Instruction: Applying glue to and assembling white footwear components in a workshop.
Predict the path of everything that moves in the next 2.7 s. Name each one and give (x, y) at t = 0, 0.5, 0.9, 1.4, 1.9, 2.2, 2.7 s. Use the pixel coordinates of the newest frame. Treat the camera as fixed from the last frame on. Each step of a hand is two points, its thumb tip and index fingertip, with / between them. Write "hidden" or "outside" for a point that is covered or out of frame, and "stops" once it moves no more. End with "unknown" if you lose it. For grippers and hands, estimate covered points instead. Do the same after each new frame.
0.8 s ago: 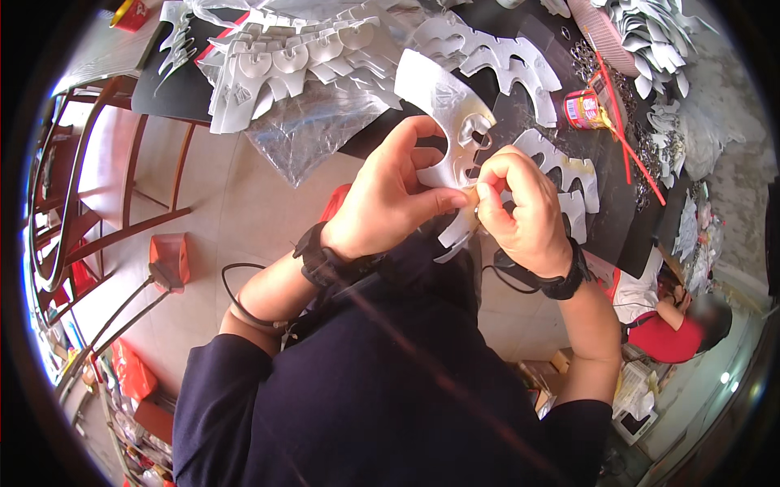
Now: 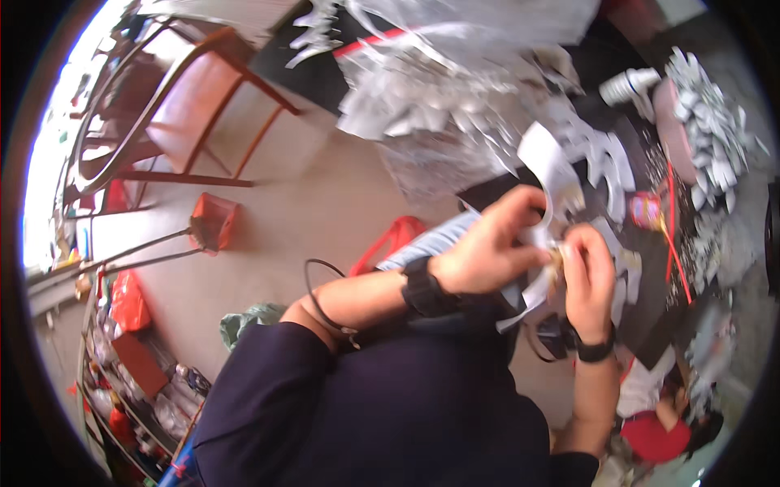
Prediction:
white footwear panel with metal loops: (561, 201) (548, 194) (550, 198) (551, 201) (537, 202) (541, 197) (535, 205)
left hand: (548, 254)/(554, 203) (539, 252)/(541, 209) (544, 253)/(540, 207) (550, 254)/(543, 220) (540, 228)/(550, 230) (542, 230)/(544, 234) (543, 234)/(549, 233)
right hand: (570, 245)/(568, 246) (551, 249)/(559, 239) (565, 238)/(562, 233) (571, 233)/(566, 233) (571, 231)/(562, 230) (559, 240)/(572, 232) (573, 227)/(569, 228)

